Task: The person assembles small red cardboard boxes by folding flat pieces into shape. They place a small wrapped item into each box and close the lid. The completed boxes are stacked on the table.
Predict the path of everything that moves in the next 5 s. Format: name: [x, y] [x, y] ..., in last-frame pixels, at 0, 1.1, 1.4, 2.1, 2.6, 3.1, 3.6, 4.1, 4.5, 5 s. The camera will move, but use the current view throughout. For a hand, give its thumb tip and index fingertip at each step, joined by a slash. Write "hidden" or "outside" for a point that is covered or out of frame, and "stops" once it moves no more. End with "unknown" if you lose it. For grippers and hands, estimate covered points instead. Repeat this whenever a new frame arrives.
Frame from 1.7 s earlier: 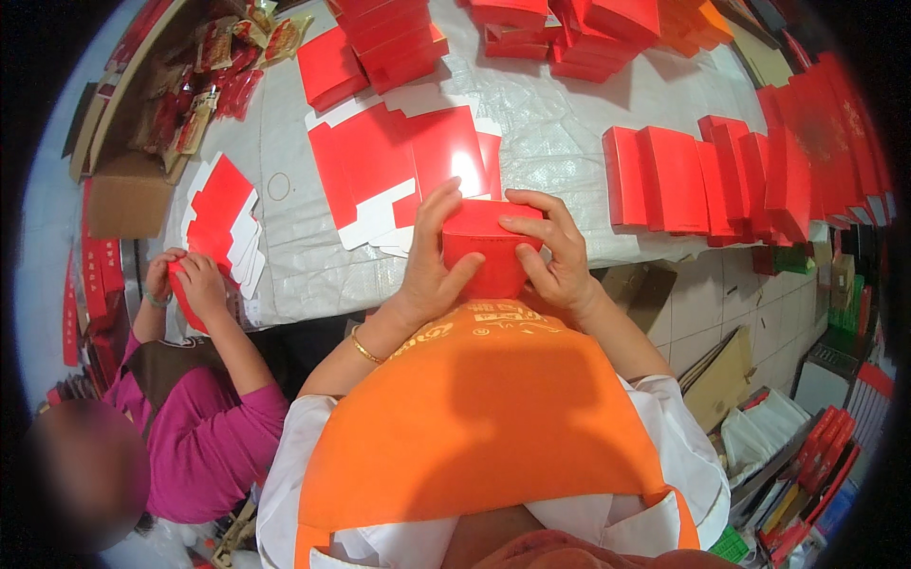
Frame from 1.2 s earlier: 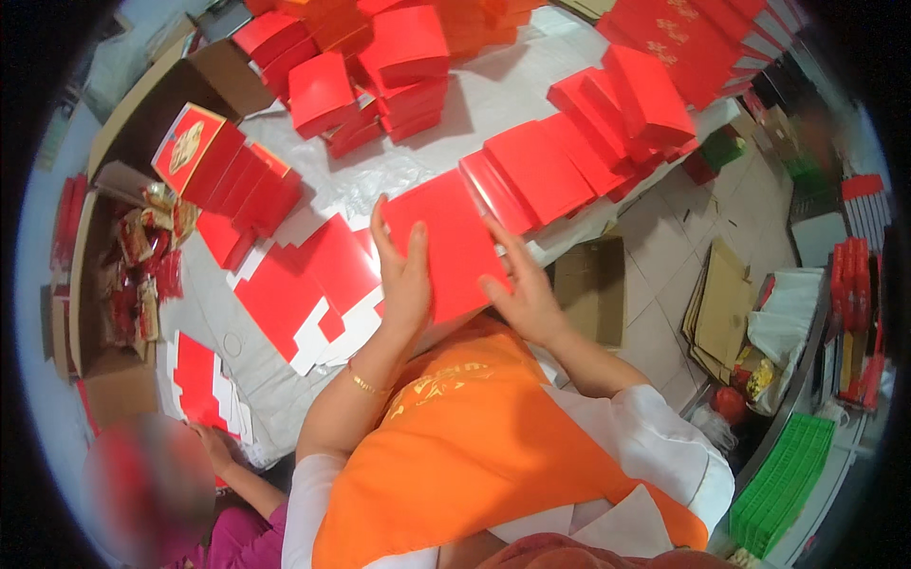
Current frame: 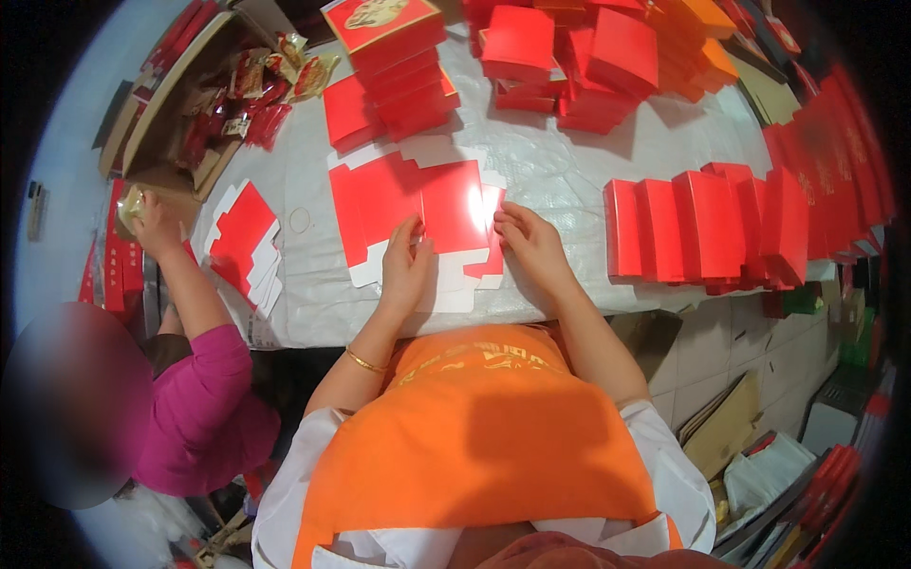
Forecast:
small red cardboard box: [453, 209] [405, 235] [447, 299] [432, 249] [468, 275] [469, 297] [476, 304] [489, 308] [506, 315] [512, 324]
left hand: [427, 241]/[419, 217] [363, 226]/[367, 213] [430, 236]/[437, 229] [412, 231]/[412, 219] [452, 265]/[407, 195] [441, 270]/[436, 229] [428, 243]/[443, 228] [460, 244]/[471, 211] [468, 253]/[484, 216] [461, 266]/[478, 239]
right hand: [505, 222]/[501, 210] [445, 254]/[454, 231] [494, 230]/[477, 181] [489, 237]/[512, 178] [504, 250]/[515, 189] [510, 245]/[503, 224] [522, 241]/[505, 229] [547, 245]/[522, 245] [558, 275]/[561, 280] [547, 299]/[539, 278]

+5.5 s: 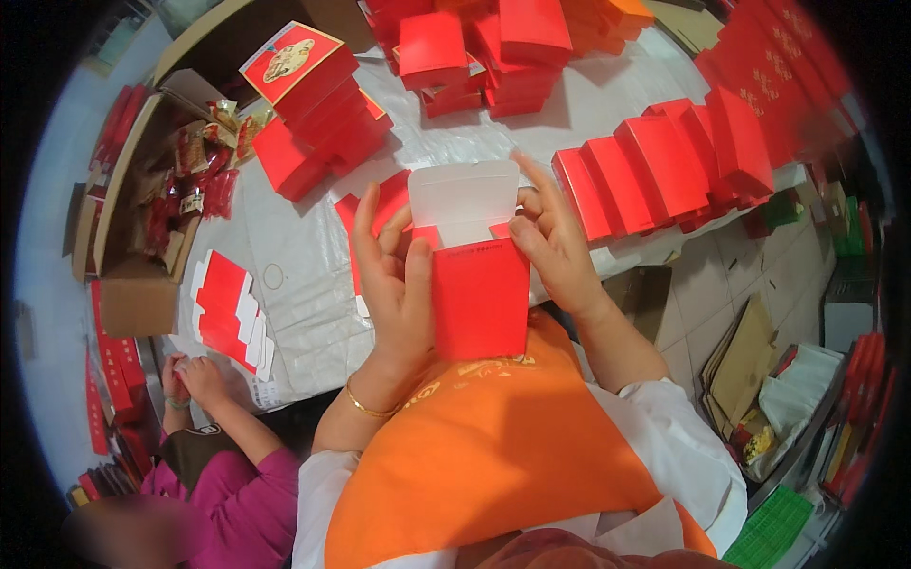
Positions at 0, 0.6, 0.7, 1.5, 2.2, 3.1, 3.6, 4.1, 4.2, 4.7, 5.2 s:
small red cardboard box: [477, 296] [469, 313] [469, 315] [483, 321] [486, 318] stops
left hand: [420, 235]/[420, 200] [417, 260]/[434, 242] [413, 260]/[436, 242] [435, 272]/[457, 252] [441, 286]/[452, 258] [443, 287]/[448, 259] [437, 286]/[441, 258] [444, 290]/[446, 265] [443, 290]/[446, 263] [445, 284]/[448, 261] [445, 286]/[443, 254]
right hand: [513, 220]/[507, 177] [496, 240]/[474, 232] [498, 241]/[473, 232] [522, 259]/[484, 248] [532, 266]/[476, 261] [531, 265]/[485, 236] [529, 257]/[539, 258] [538, 270]/[543, 259] [548, 268]/[547, 251] [540, 264]/[536, 257] [528, 254]/[527, 251]

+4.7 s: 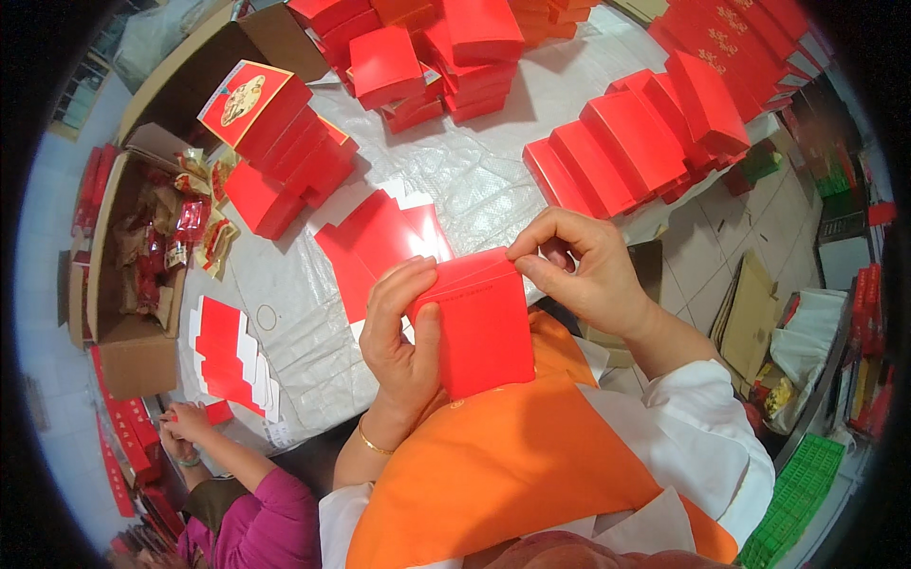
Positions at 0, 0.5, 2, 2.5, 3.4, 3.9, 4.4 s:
small red cardboard box: [477, 323] [475, 321] [494, 297] [493, 299] [513, 268] [386, 259] [325, 353]
left hand: [433, 299]/[432, 276] [433, 301]/[426, 269] [470, 257]/[448, 221] [469, 256]/[445, 219] [496, 266]/[446, 201] [372, 286]/[365, 261] [316, 365]/[312, 357]
right hand: [525, 263]/[519, 257] [511, 256]/[509, 252] [533, 254]/[531, 243] [532, 250]/[535, 239] [525, 240]/[493, 181] [454, 253]/[446, 214] [258, 290]/[242, 273]

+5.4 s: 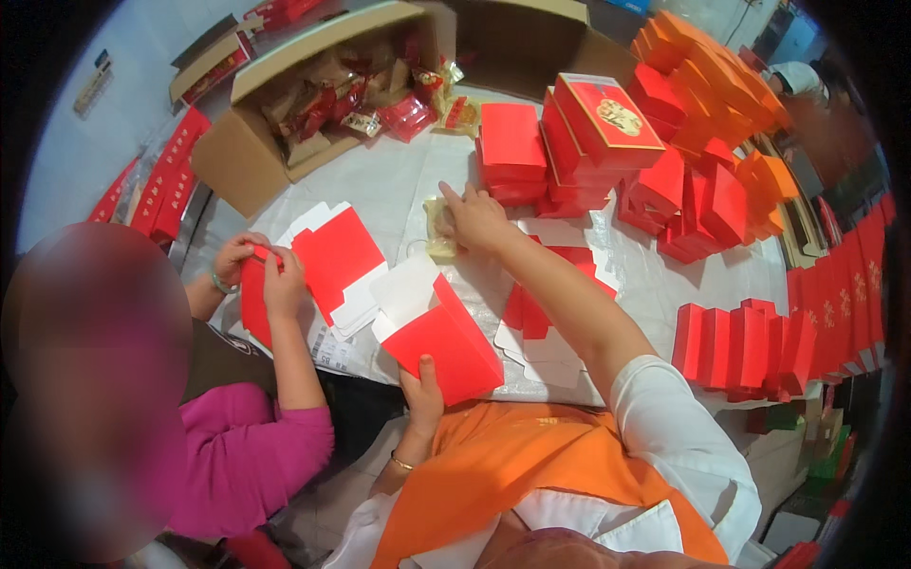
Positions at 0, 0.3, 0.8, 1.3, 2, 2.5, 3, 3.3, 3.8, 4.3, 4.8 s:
small red cardboard box: [444, 349] [451, 363] [515, 346] [563, 375] [580, 375] [578, 373] [582, 382] [585, 386] [583, 394] [593, 389] [595, 391]
gold wrapped snack: [441, 228] [434, 249] [543, 281] [598, 328] [577, 336] [560, 347] [578, 368] [584, 368] [581, 374] hidden hidden
left hand: [424, 355]/[422, 342] [433, 369]/[420, 350] [514, 355]/[487, 329] [555, 374]/[543, 346] [564, 361]/[552, 309] [552, 348]/[566, 333] [550, 363]/[562, 338] [554, 372]/[564, 342] [553, 371]/[559, 363] [561, 367]/[566, 362] [566, 382]/[574, 365]
right hand: [444, 232]/[442, 196] [443, 269]/[440, 235] [556, 302]/[587, 260] [619, 341]/[631, 312] [596, 344]/[598, 333] [618, 328]/[605, 308] [619, 341]/[615, 310] [615, 365]/[609, 340] [616, 367]/[608, 359] [620, 372]/[607, 360] [618, 387]/[609, 361]

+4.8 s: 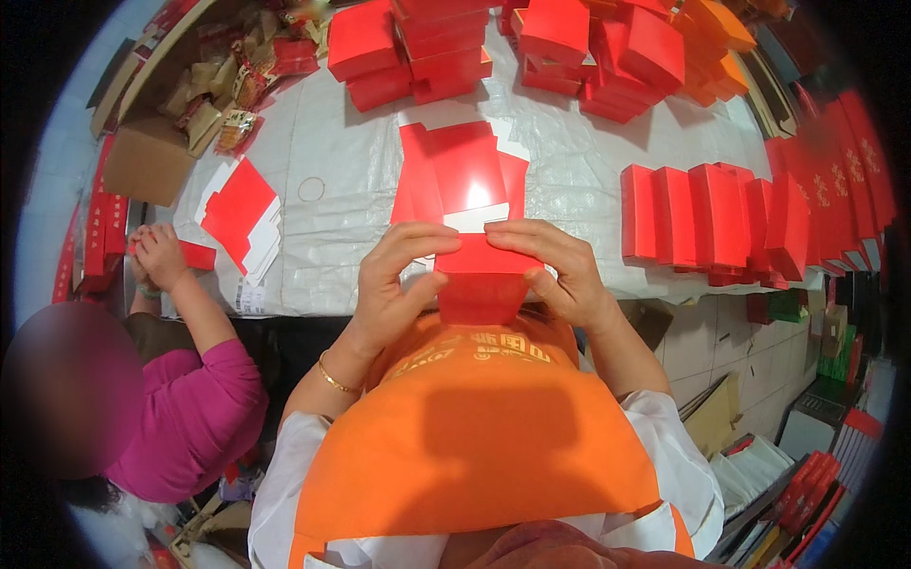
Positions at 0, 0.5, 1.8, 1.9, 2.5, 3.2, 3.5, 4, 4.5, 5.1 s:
small red cardboard box: [481, 277] [481, 278] [479, 277] [482, 263] [725, 212] [735, 203] stops
small red cardboard box: [467, 168] [467, 168] [467, 168] [467, 168] [467, 168] [467, 168] [456, 170] [491, 205] [470, 207] [473, 253]
pile of flat red box blanks: [424, 185] [424, 185] [424, 185] [424, 185] [424, 185] [424, 185] [437, 192] [463, 211] [466, 201] [470, 177]
left hand: [441, 272]/[452, 250] [443, 260]/[463, 247] [469, 282]/[453, 240] [468, 251]/[449, 214] [686, 243]/[694, 184] [462, 203]/[452, 177] [416, 173]/[396, 152] [457, 204]/[443, 179] [429, 185]/[428, 156] [478, 244]/[476, 198]
right hand: [521, 270]/[498, 238] [515, 261]/[495, 240] [498, 280]/[494, 239] [486, 259]/[515, 200] [738, 253]/[748, 236] [551, 238]/[543, 219] [488, 192]/[493, 162] [523, 213]/[534, 180] [515, 235]/[521, 202] [500, 244]/[508, 235]

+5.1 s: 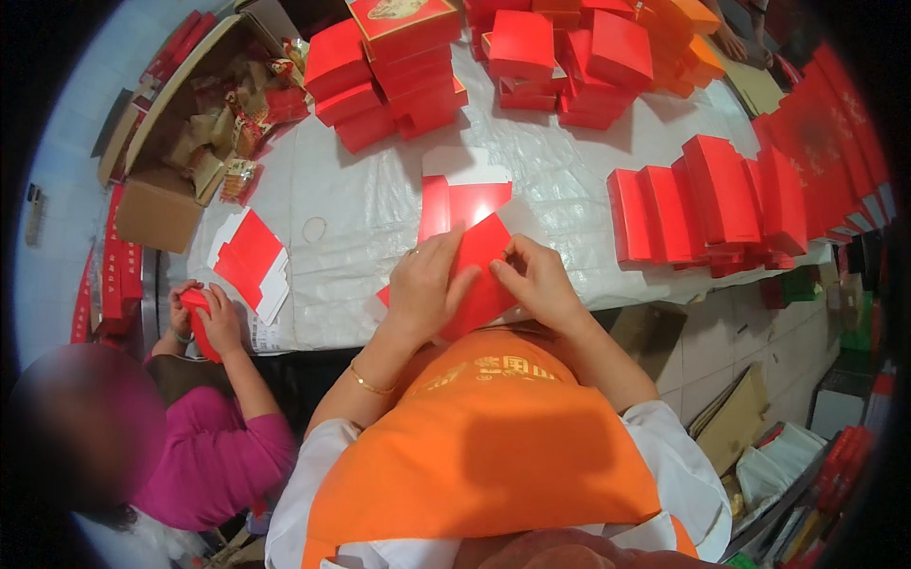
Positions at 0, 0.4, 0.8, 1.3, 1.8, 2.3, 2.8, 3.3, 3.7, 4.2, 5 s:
small red cardboard box: [463, 277] [453, 259] [475, 232] [478, 237] [471, 254] [490, 289] [493, 302] [496, 327] [498, 318] [497, 324] [506, 328]
left hand: [470, 269]/[462, 225] [441, 261]/[427, 234] [454, 252]/[440, 225] [468, 276]/[450, 236] [442, 253]/[398, 206] [469, 284]/[432, 219] [464, 279]/[460, 243] [451, 299]/[458, 280] [456, 287]/[453, 265] [472, 303]/[485, 270] [476, 296]/[498, 273]
right hand: [492, 266]/[499, 257] [497, 248]/[504, 208] [504, 228]/[524, 183] [530, 226]/[538, 182] [498, 245]/[518, 191] [547, 262]/[530, 212] [549, 258]/[527, 219] [547, 278]/[533, 268] [540, 267]/[524, 248] [535, 294]/[521, 269] [549, 296]/[518, 279]

